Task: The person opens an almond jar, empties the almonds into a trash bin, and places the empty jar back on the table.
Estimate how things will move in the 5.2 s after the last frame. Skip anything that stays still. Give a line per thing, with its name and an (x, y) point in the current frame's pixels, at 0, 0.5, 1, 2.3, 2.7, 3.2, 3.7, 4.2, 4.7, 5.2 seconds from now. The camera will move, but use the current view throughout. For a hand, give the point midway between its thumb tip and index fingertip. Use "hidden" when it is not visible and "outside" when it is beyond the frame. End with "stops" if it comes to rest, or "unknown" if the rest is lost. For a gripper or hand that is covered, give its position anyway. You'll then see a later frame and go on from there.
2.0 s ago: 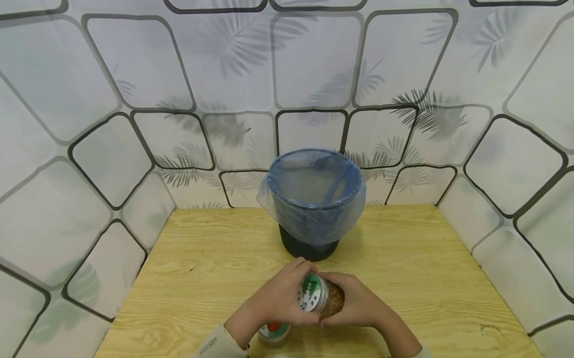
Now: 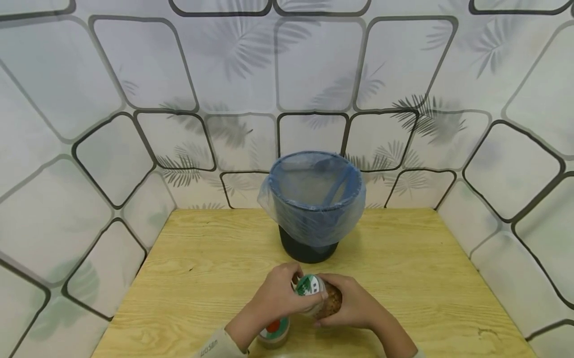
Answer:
jar lid with green and white label: (309, 287) (310, 294) (311, 295) (306, 290) (306, 289) (305, 284) (295, 277) (287, 270) (294, 281) (293, 281)
left hand: (315, 290) (325, 296) (321, 298) (317, 291) (318, 289) (316, 284) (306, 276) (295, 267) (297, 265) (296, 255)
right hand: (310, 299) (313, 297) (313, 298) (314, 296) (315, 297) (320, 296) (325, 296) (326, 294) stops

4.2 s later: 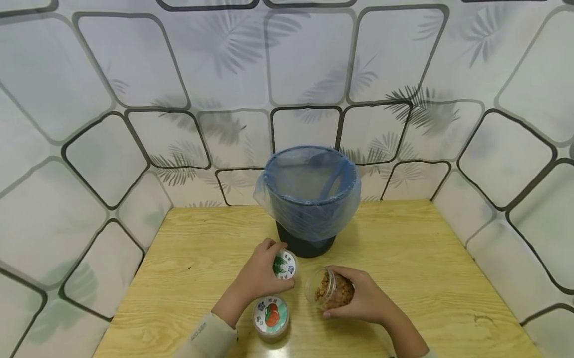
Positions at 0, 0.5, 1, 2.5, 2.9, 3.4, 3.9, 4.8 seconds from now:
clear plastic almond jar: (332, 289) (332, 288) (335, 286) (340, 286) (339, 286) (339, 285) (339, 285) (342, 274)
jar lid with green and white label: (284, 266) (291, 276) stops
left hand: (292, 262) (294, 260) (293, 250) (282, 199) (286, 188) (296, 177) (307, 162) (311, 173)
right hand: (323, 288) (324, 287) (327, 286) (331, 286) (331, 285) (330, 285) (331, 284) (335, 272)

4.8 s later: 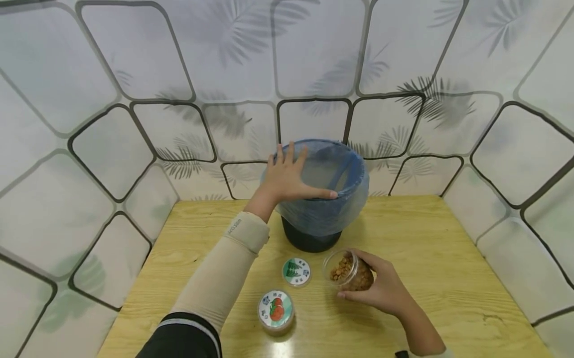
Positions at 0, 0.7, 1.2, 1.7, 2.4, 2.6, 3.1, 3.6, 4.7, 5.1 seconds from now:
clear plastic almond jar: (349, 271) (358, 262) (371, 245) (376, 229) (381, 213) (381, 209) (386, 188) (379, 178) (375, 160) (372, 158)
right hand: (341, 269) (352, 259) (364, 244) (369, 228) (376, 210) (375, 205) (381, 186) (374, 182) (369, 162) (367, 158)

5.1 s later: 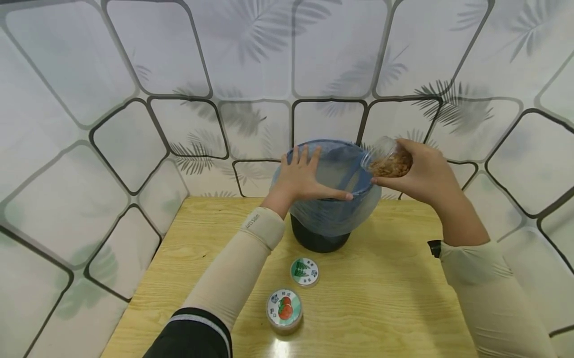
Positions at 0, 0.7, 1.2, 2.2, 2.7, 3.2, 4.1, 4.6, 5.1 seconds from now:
clear plastic almond jar: (388, 160) (382, 158) stops

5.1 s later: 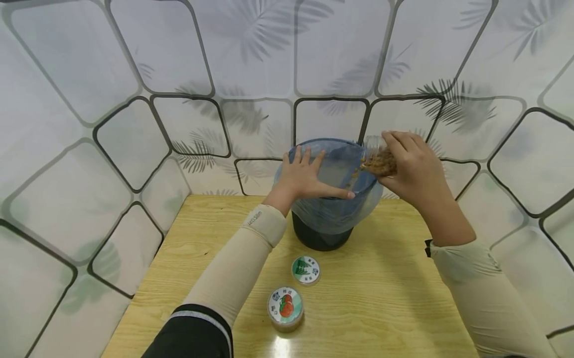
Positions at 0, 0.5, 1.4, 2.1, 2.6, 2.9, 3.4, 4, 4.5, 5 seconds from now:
clear plastic almond jar: (379, 157) (381, 158) (379, 158) (378, 156) (377, 157) (376, 156) (375, 157) (372, 156) stops

